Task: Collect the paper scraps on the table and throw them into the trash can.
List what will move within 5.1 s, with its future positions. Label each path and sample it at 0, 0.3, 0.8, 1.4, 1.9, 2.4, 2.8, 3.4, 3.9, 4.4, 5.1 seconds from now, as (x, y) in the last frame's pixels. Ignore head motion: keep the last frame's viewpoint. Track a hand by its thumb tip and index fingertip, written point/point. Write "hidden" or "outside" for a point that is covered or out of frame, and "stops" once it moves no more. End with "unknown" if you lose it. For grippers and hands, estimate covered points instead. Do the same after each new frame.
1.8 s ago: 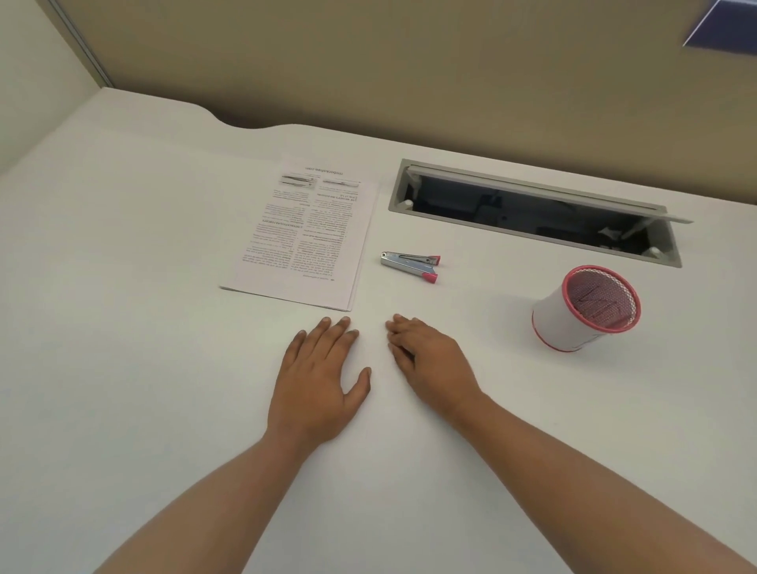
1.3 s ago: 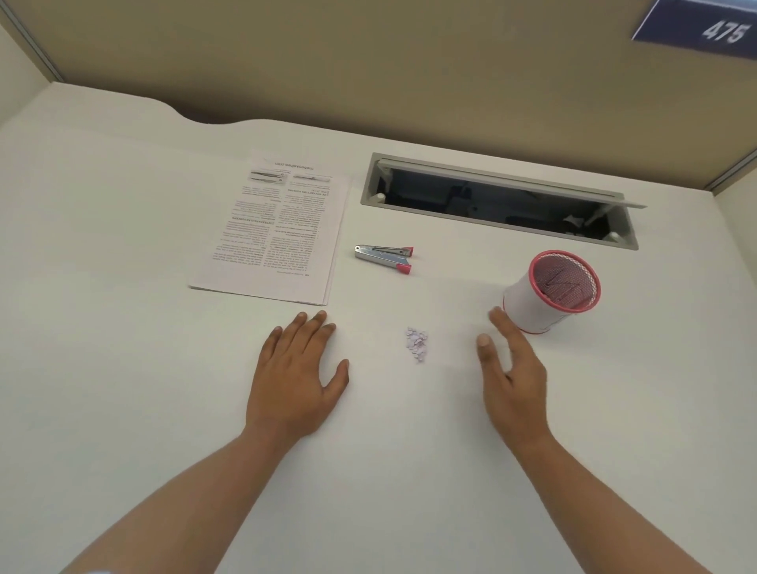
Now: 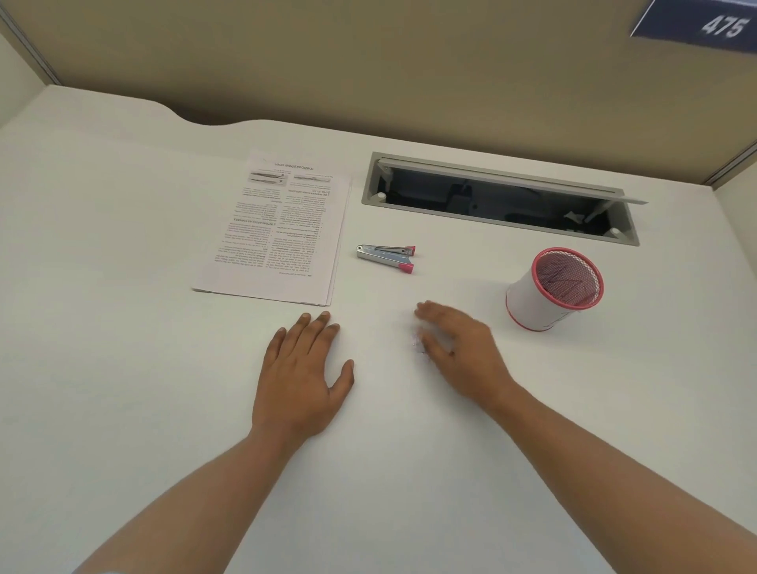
bunch of white paper scraps: (420, 343) (420, 343) (427, 354) (417, 357) (449, 335) (571, 266) hidden hidden hidden hidden hidden
right hand: (424, 332)/(417, 315) (432, 335)/(425, 313) (423, 358)/(412, 347) (420, 351)/(418, 354) (447, 336)/(447, 335) (567, 268)/(569, 264) (582, 269)/(555, 264) (582, 263)/(551, 259) (588, 248)/(559, 240) (458, 330)/(487, 292) (398, 370)/(416, 322)

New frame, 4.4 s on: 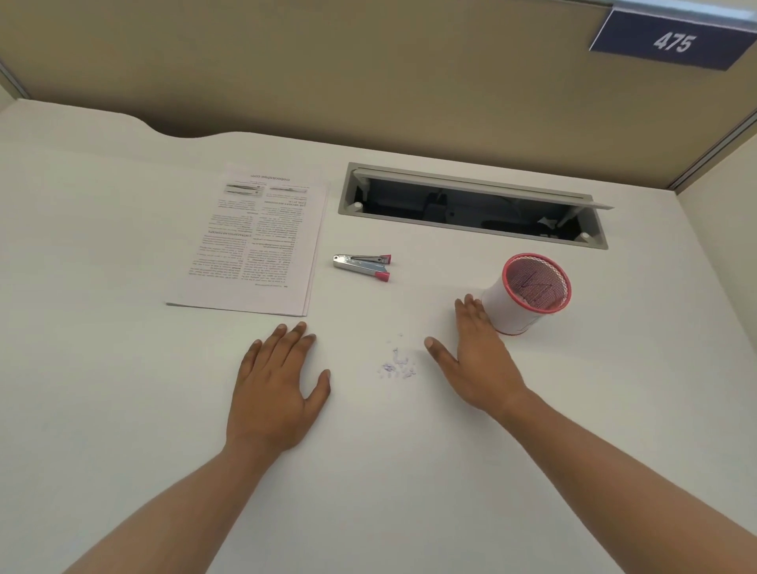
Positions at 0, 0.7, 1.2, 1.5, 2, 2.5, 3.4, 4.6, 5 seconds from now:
bunch of white paper scraps: (397, 367) (388, 367) (398, 374) (405, 381) (405, 381) (405, 381) (405, 381) (436, 373) (559, 278)
right hand: (432, 336)/(461, 299) (373, 379)/(392, 330) (363, 395)/(359, 361) (417, 349)/(407, 331) (377, 379)/(379, 350) (427, 362)/(418, 353) (434, 367)/(415, 347) (434, 371)/(436, 363) (546, 277)/(552, 269)

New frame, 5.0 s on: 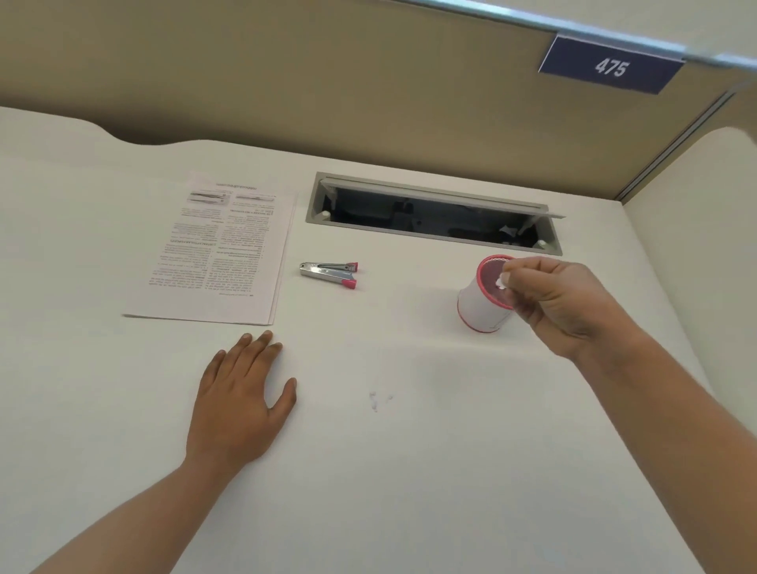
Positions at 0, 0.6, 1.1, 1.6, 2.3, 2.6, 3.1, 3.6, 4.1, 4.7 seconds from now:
right hand: (499, 281)/(503, 274) (519, 269)/(494, 271) (447, 322)/(441, 311) (400, 386)/(378, 382) (413, 417)/(405, 406) (403, 385)/(388, 380) (394, 400)/(366, 383) (400, 390)/(376, 382) (409, 385)/(389, 381) (402, 411)/(386, 412)

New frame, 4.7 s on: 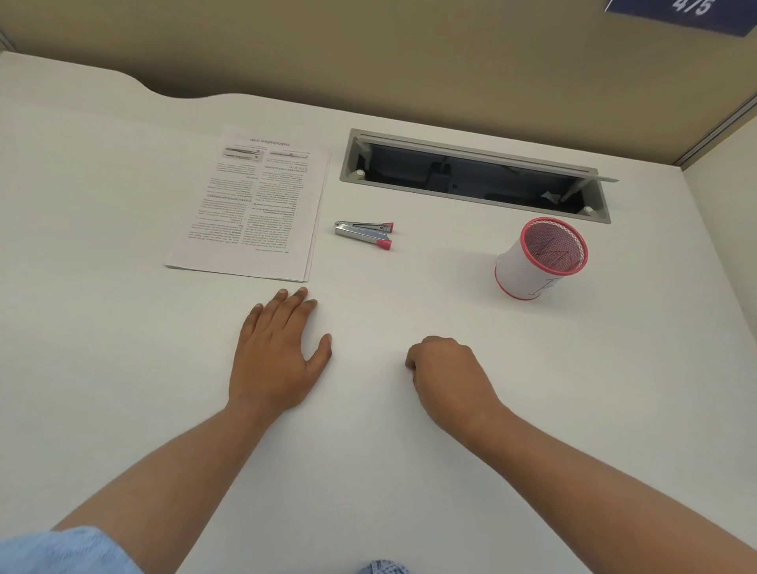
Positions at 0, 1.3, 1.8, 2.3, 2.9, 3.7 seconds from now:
tiny white paper scraps: (412, 369) (556, 225) hidden hidden hidden hidden
right hand: (437, 372)/(419, 372) (564, 226)/(557, 227) (565, 232)/(550, 234) (443, 357)/(424, 361) (443, 359)/(422, 354) (439, 368)/(429, 371)

